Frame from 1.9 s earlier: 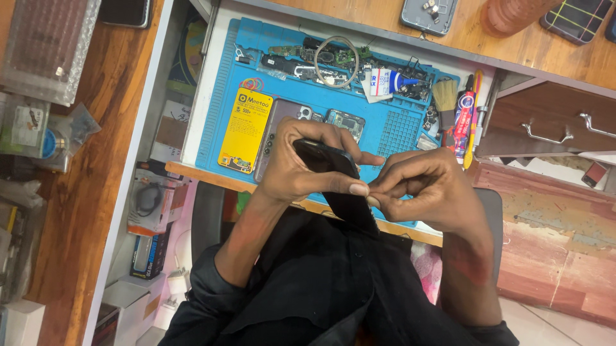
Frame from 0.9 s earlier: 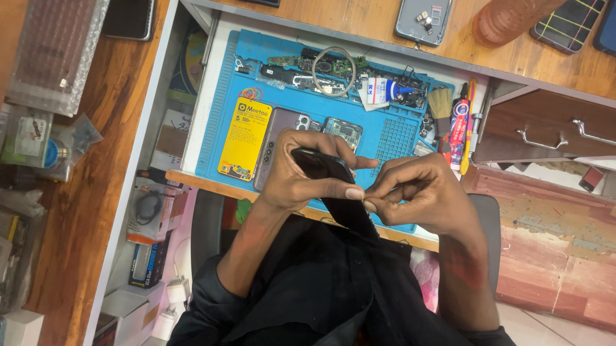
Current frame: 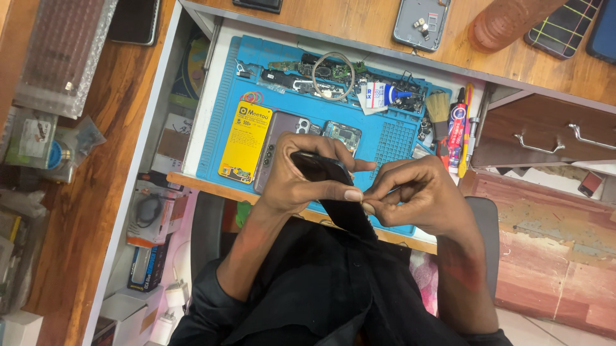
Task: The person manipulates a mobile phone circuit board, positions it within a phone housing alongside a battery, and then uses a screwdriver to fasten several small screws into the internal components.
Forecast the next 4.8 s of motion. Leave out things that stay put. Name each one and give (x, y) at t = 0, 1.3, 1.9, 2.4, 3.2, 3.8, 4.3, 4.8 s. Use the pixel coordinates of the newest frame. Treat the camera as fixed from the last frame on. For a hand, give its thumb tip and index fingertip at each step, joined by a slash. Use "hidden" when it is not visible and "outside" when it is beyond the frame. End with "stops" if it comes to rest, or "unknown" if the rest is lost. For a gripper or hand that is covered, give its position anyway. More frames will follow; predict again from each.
left hand: (355, 191)/(333, 184) (353, 190)/(336, 182) (353, 189)/(337, 181) (352, 188)/(337, 180) (355, 187)/(337, 178) (342, 201)/(331, 179) (343, 156)/(335, 117) (332, 160)/(318, 126)
right hand: (369, 209)/(368, 202) (368, 208)/(367, 201) (367, 207)/(367, 200) (368, 207)/(368, 199) (368, 207)/(370, 201) (349, 215)/(339, 187) (379, 191)/(375, 163) (407, 154)/(415, 141)

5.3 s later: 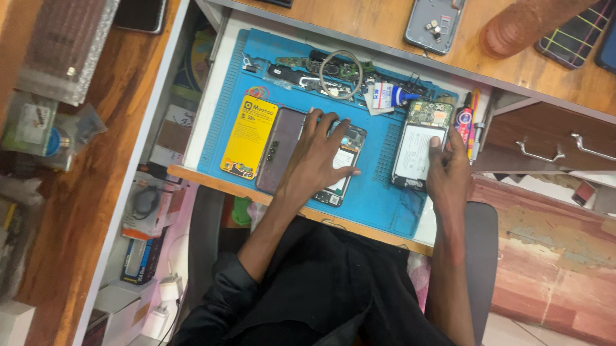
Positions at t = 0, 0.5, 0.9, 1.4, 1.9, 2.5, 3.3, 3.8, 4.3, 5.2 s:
opened black phone with white-labelled battery: (341, 165) (347, 175) (362, 176) (359, 169) (359, 169) (365, 168) (368, 171) stops
small grey precision screwdriver: hidden hidden hidden hidden hidden hidden (484, 139) (494, 156) (456, 141) (427, 127)
left hand: (356, 176)/(345, 121) (367, 187)/(360, 132) (376, 186)/(380, 146) (376, 173)/(373, 129) (376, 175)/(375, 134) (374, 175)/(380, 131) (371, 201)/(348, 139) (374, 196)/(346, 138) (377, 203)/(347, 151) (382, 188)/(367, 126)
right hand: (430, 142)/(445, 124) (420, 160)/(477, 111) (390, 133)/(400, 99) (356, 88)/(380, 47) (374, 44)/(376, 49) (470, 127)/(477, 122) (486, 167)/(489, 129) (486, 165)/(515, 143) (462, 146)/(488, 117) (418, 136)/(450, 102)

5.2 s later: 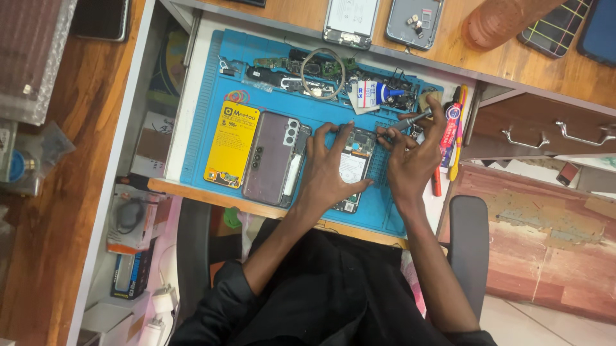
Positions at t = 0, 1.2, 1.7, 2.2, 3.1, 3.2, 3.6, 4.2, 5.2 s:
opened black phone with white-labelled battery: (353, 169) (346, 158) (340, 147) (346, 150) (389, 169) (388, 173) (385, 171) (375, 171) (375, 171)
small grey precision screwdriver: (408, 121) (396, 121) (389, 134) (371, 143) (402, 156) (405, 157) (420, 163) (441, 126) (417, 134)
left hand: (368, 184)/(348, 122) (355, 177)/(335, 128) (345, 164)/(332, 134) (334, 158)/(326, 130) (385, 196)/(386, 171) (370, 181)/(368, 159) (352, 183)/(342, 151) (376, 218)/(390, 171) (374, 220)/(394, 134)
right hand: (400, 130)/(429, 95) (385, 126)/(405, 98) (377, 134)/(395, 107) (357, 149)/(370, 116) (408, 153)/(396, 175) (405, 150)/(392, 171) (392, 150)/(414, 148) (432, 128)/(468, 103) (411, 127)/(427, 111)

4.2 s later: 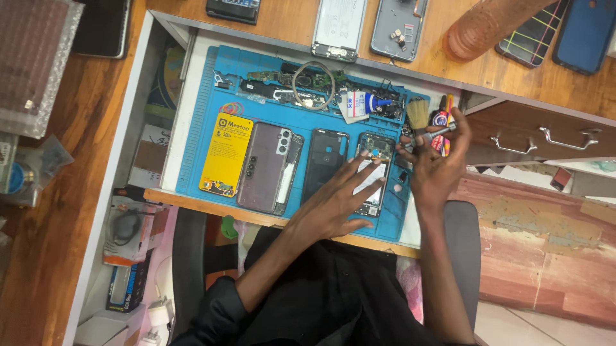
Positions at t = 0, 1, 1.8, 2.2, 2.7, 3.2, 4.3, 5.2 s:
small grey precision screwdriver: (429, 136) (407, 144) (406, 142) (412, 143) (419, 140) (389, 145) (372, 150) (373, 151)
left hand: (369, 226)/(381, 180) (368, 228)/(385, 143) (364, 222)/(372, 137) (363, 177)/(364, 148) (373, 163)/(372, 141) (326, 170)/(324, 163) (328, 178)/(323, 171) (323, 162)/(323, 153)
right hand: (421, 137)/(454, 113) (400, 137)/(415, 121) (418, 147)/(418, 119) (421, 152)/(426, 117) (415, 144)/(445, 114) (386, 148)/(411, 116) (382, 153)/(385, 122) (390, 154)/(375, 132)

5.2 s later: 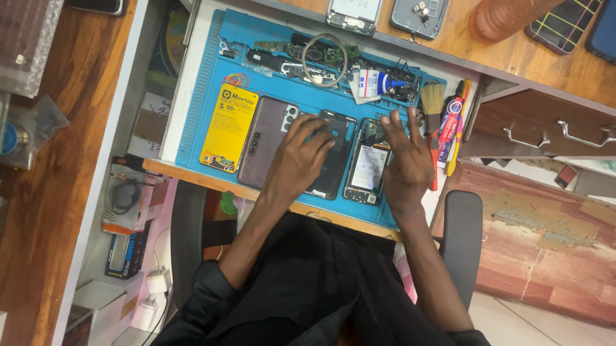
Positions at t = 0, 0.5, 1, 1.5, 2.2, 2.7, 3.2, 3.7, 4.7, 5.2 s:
small grey precision screwdriver: (382, 136) (380, 136) (386, 137) (430, 123) (412, 119) (398, 116) (390, 117) (390, 118) (404, 111) (402, 111)
left hand: (329, 144)/(329, 136) (352, 150)/(351, 136) (358, 151)/(356, 143) (331, 161)/(323, 156) (359, 156)/(358, 138) (363, 161)/(364, 139) (361, 162)/(361, 138) (361, 161)/(360, 137) (345, 145)/(345, 139) (345, 144)/(343, 137)
right hand: (399, 141)/(386, 115) (392, 141)/(385, 114) (389, 138)/(419, 108) (424, 125)/(468, 102) (407, 122)/(443, 92) (394, 122)/(407, 98) (407, 127)/(404, 90) (398, 123)/(410, 88) (404, 116)/(429, 79) (406, 116)/(427, 78)

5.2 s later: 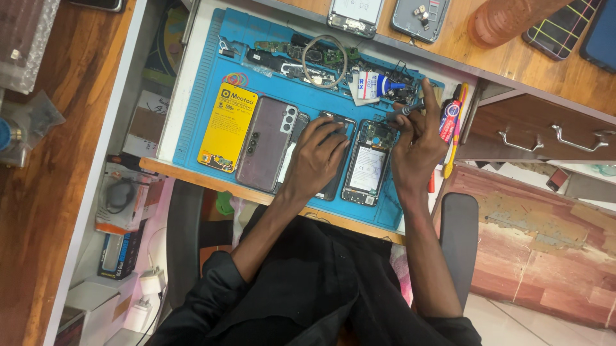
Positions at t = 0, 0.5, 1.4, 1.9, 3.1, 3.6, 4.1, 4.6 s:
small grey precision screwdriver: (404, 111) (404, 112) (391, 117) (385, 119) (410, 112) (392, 117) (400, 113) (402, 113)
left hand: (345, 144)/(344, 137) (344, 144)/(343, 137) (342, 141)/(342, 134) (353, 146)/(347, 125) (357, 144)/(356, 133) (368, 130)/(368, 124) (356, 142)/(368, 119) (359, 141)/(369, 121)
right hand: (407, 117)/(431, 79) (407, 117)/(432, 79) (409, 124)/(406, 87) (388, 120)/(414, 86) (409, 117)/(437, 81) (393, 117)/(410, 90) (409, 117)/(425, 83) (408, 117)/(429, 83)

